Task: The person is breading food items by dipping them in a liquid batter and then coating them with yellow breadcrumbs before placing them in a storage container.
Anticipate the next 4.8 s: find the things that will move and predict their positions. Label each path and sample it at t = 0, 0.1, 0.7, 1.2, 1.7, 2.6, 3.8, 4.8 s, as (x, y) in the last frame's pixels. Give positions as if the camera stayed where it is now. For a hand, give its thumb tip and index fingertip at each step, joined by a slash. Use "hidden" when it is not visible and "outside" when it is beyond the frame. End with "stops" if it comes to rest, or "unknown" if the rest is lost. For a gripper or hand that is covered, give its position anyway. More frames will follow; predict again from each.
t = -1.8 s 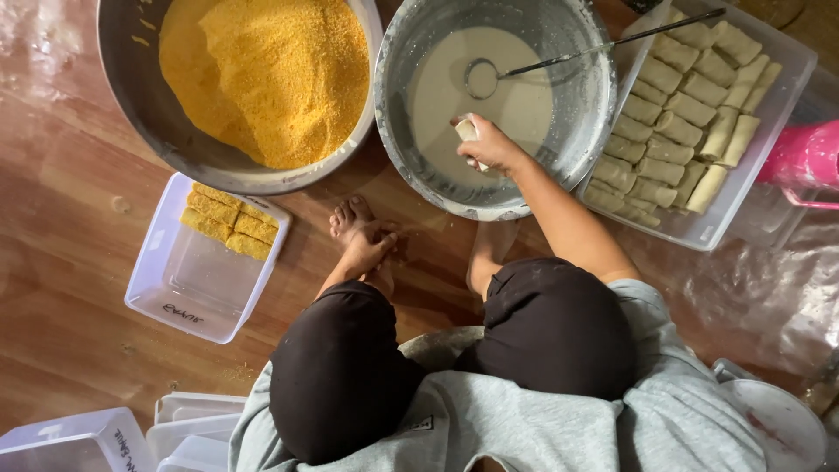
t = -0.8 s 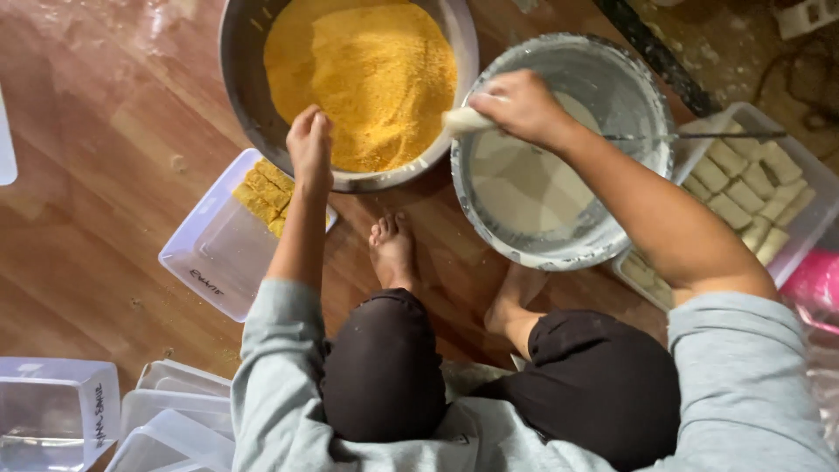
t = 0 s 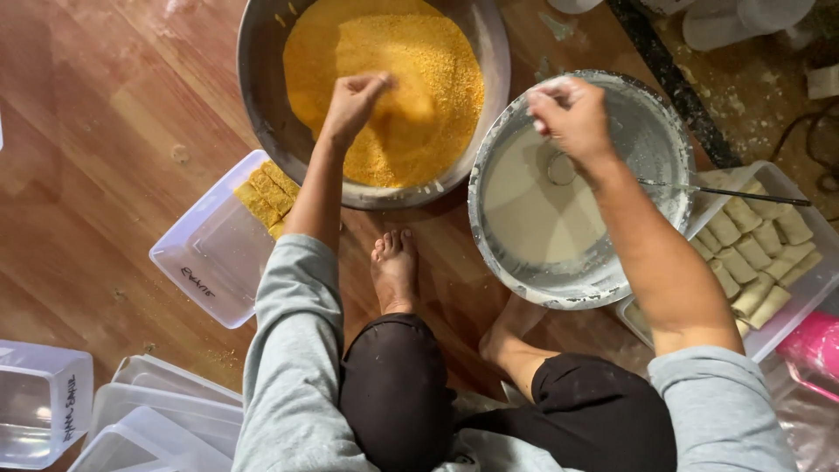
filled wrapper roll: (424, 130) (415, 126) (400, 125) (387, 123) (384, 119) (307, 127) (297, 230) hidden
left hand: (388, 77)/(395, 84) (343, 61)/(342, 54) (424, 169)/(418, 84) (397, 94)/(369, 122) (392, 130)/(393, 113) (303, 119)/(311, 114) (305, 236)/(276, 232) (388, 219)/(384, 198)
right hand: (532, 99)/(532, 96) (558, 99)/(559, 100) (601, 141)/(603, 142) (598, 143)/(601, 143) (591, 147)/(594, 147) (573, 171)/(573, 170) (590, 187)/(600, 186) (678, 297)/(696, 282)

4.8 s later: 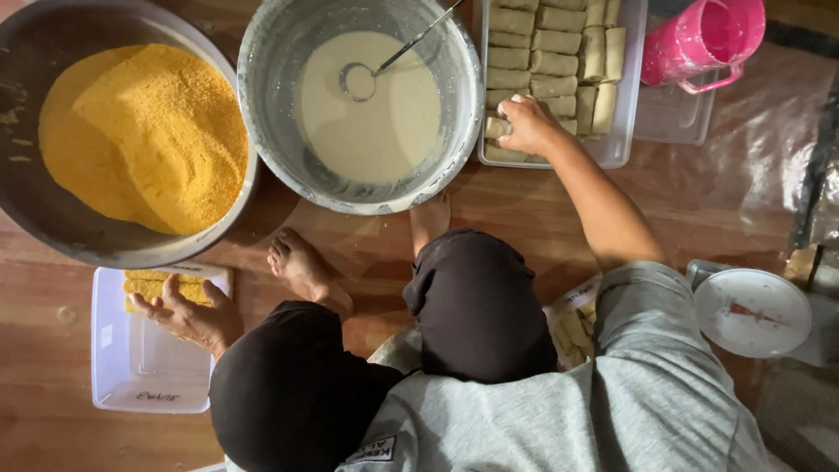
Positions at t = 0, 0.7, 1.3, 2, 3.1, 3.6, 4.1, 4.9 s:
filled wrapper roll: (503, 128) (383, 152) (360, 158) (333, 166) (341, 151) (357, 157) (88, 179) hidden
left hand: (206, 287)/(178, 278) (291, 256)/(288, 248) (311, 265)/(311, 256) (307, 267)/(309, 259) (307, 268)/(308, 261) (223, 286)/(225, 268) (93, 241)/(97, 263) (126, 225)/(162, 228)
right hand: (503, 140)/(506, 116) (383, 167)/(385, 140) (354, 184)/(361, 177) (294, 130)/(320, 159) (321, 135)/(318, 135) (344, 171)/(350, 159) (98, 134)/(97, 139) (176, 72)/(185, 68)

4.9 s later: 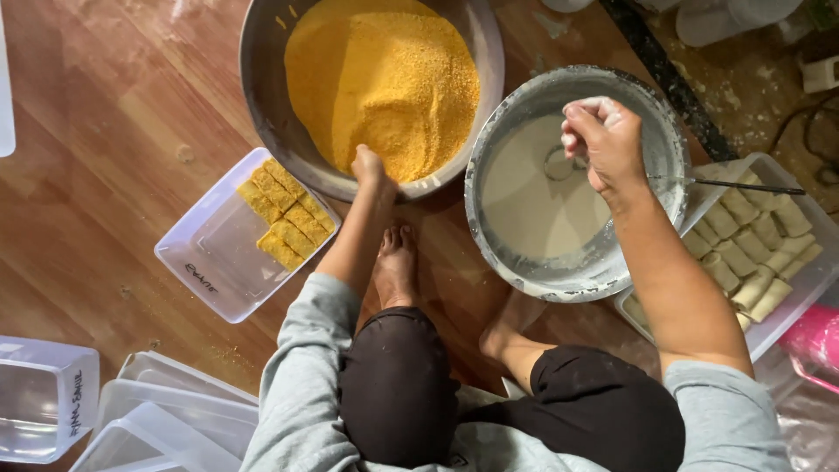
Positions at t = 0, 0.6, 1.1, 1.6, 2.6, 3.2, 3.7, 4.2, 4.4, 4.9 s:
filled wrapper roll: hidden hidden (366, 122) (357, 114) (244, 225) hidden hidden hidden hidden hidden
left hand: (364, 144)/(371, 160) (395, 124)/(391, 96) (350, 91)/(349, 108) (344, 103)/(350, 107) (250, 217)/(239, 215) (263, 215)/(244, 221) (350, 210)/(322, 189) (420, 235)/(415, 214) (418, 241)/(411, 220) (364, 222)/(360, 200)
right hand: (569, 107)/(571, 107) (565, 180)/(563, 180) (562, 179)/(560, 179) (560, 185)/(557, 185) (539, 197)/(537, 194) (538, 191)/(542, 188) (736, 265)/(733, 263) (782, 302)/(791, 292) (768, 307)/(790, 290) (761, 304)/(770, 282)

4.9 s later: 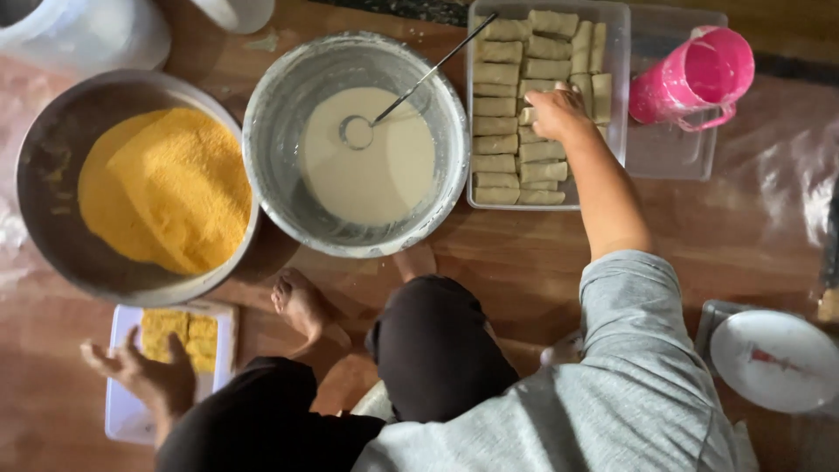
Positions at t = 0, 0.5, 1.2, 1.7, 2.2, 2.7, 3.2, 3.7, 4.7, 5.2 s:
filled wrapper roll: (540, 115) (436, 96) (381, 161) (349, 200) (362, 191) (343, 184) (341, 186) (337, 181) (269, 158) (111, 243)
right hand: (542, 125)/(533, 104) (427, 95)/(423, 89) (328, 194)/(342, 193) (326, 208)/(330, 200) (348, 202)/(349, 197) (291, 179)/(311, 185) (293, 171)/(311, 196) (303, 163)/(308, 187) (243, 172)/(254, 164) (175, 174)/(177, 177)

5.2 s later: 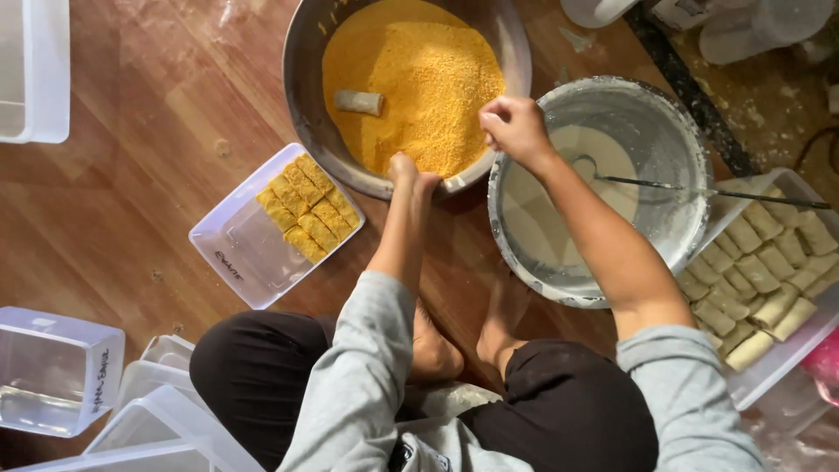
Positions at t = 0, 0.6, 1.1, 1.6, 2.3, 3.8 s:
filled wrapper roll: (358, 102) hidden hidden (396, 100) (385, 109) (289, 258)
left hand: (399, 152)/(408, 151) (355, 123)/(355, 133) (373, 120)/(342, 57) (403, 108)/(391, 104) (384, 102)/(379, 110) (300, 254)/(276, 251)
right hand: (486, 116)/(483, 119) (565, 126)/(563, 121) (581, 146)/(576, 142) (579, 151)/(576, 148) (574, 158)/(571, 155) (533, 180)/(530, 176)

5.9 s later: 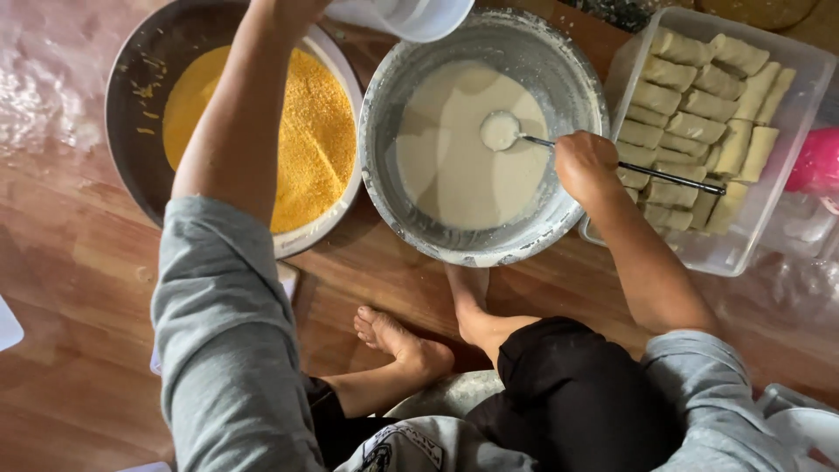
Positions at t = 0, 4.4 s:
long black-handled ladle: (596, 157) (508, 135)
left hand: (420, 31)/(386, 28) (332, 52)/(318, 46)
right hand: (575, 160)/(570, 165) (501, 134)/(504, 137)

